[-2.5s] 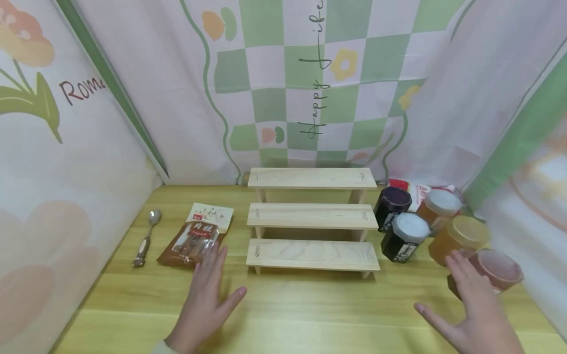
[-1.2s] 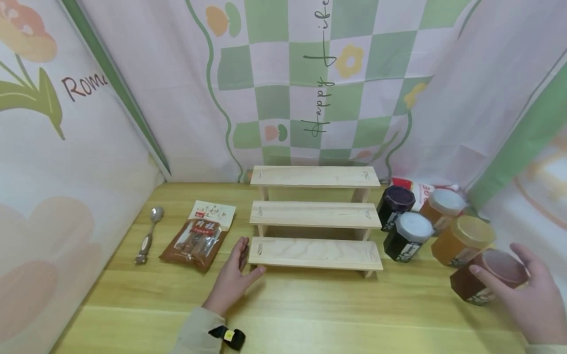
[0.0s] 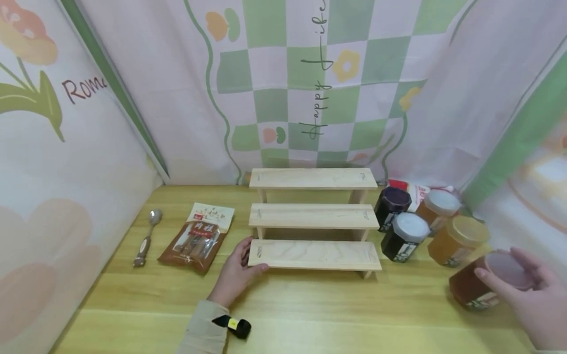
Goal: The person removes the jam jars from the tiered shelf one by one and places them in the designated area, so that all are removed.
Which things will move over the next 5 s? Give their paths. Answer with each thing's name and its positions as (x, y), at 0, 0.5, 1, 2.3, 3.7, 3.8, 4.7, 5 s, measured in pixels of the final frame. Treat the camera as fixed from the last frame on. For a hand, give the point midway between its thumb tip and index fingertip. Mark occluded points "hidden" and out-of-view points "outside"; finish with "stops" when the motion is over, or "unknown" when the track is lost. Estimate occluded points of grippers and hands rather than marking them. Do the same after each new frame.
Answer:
red jam jar: (485, 280) (473, 261) (460, 236) (413, 191) (370, 164) (369, 163) (342, 162) (332, 163)
right hand: (510, 257) (497, 238) (482, 209) (427, 162) (377, 138) (376, 137) (346, 137) (336, 137)

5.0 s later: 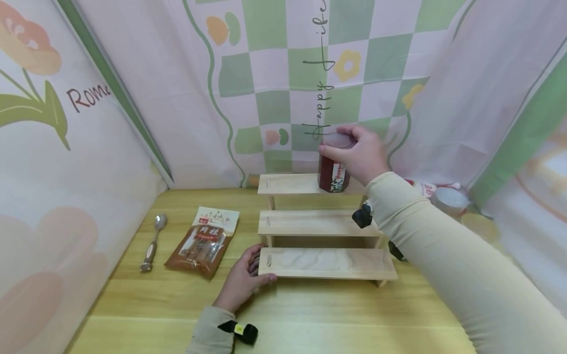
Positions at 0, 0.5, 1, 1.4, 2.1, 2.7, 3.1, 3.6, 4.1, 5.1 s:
red jam jar: (336, 163) (321, 164) (313, 164) stops
right hand: (340, 137) (325, 139) (316, 139) (316, 140) (316, 140) (330, 145) (339, 151) (364, 160) (387, 172) (444, 200)

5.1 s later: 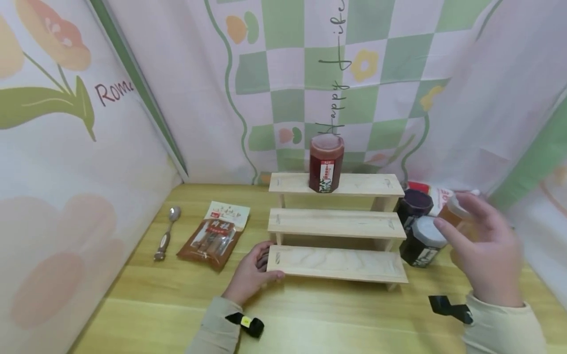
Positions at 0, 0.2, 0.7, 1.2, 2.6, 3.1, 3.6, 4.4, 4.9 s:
yellow jam jar: (459, 259) (459, 259) (459, 259) (459, 259) (485, 249) (500, 239) (505, 235) (500, 228) (492, 226)
right hand: (460, 206) (473, 207) (502, 209) (525, 225) (499, 235) (506, 224) (514, 216) (510, 213) (502, 213)

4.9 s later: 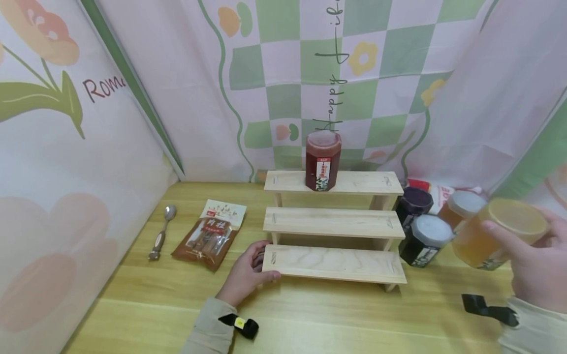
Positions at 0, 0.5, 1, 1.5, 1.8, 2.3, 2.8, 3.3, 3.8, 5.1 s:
yellow jam jar: (497, 234) (486, 228) (455, 211) (444, 193) (440, 185) (435, 176) (424, 172) (414, 168) (401, 163) (391, 160)
right hand: (506, 213) (499, 207) (469, 193) (460, 172) (454, 164) (448, 154) (435, 151) (426, 147) (413, 142) (405, 138)

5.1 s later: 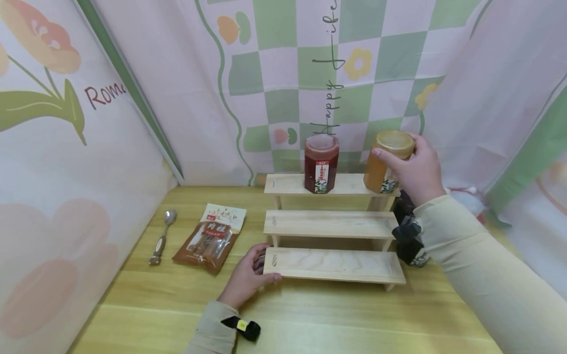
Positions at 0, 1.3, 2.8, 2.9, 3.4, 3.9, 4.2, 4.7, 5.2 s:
dark jam jar with white lid: (413, 249) (413, 249) (413, 249) (423, 243) (423, 241) (424, 242) (425, 244) (434, 238) (441, 233)
right hand: (401, 140) (434, 178) (439, 215) (438, 216) (434, 224) (433, 226) (435, 225) (444, 219) (451, 212)

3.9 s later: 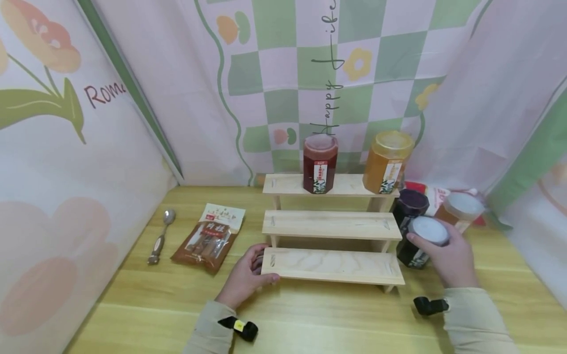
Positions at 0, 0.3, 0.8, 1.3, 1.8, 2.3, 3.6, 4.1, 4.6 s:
dark jam jar with white lid: (422, 243) (424, 244) (432, 238) (439, 233) (441, 232) (433, 232) (399, 220) (384, 216) (368, 214)
right hand: (432, 227) (434, 226) (443, 220) (450, 213) (448, 212) (444, 214) (408, 201) (393, 195) (375, 193)

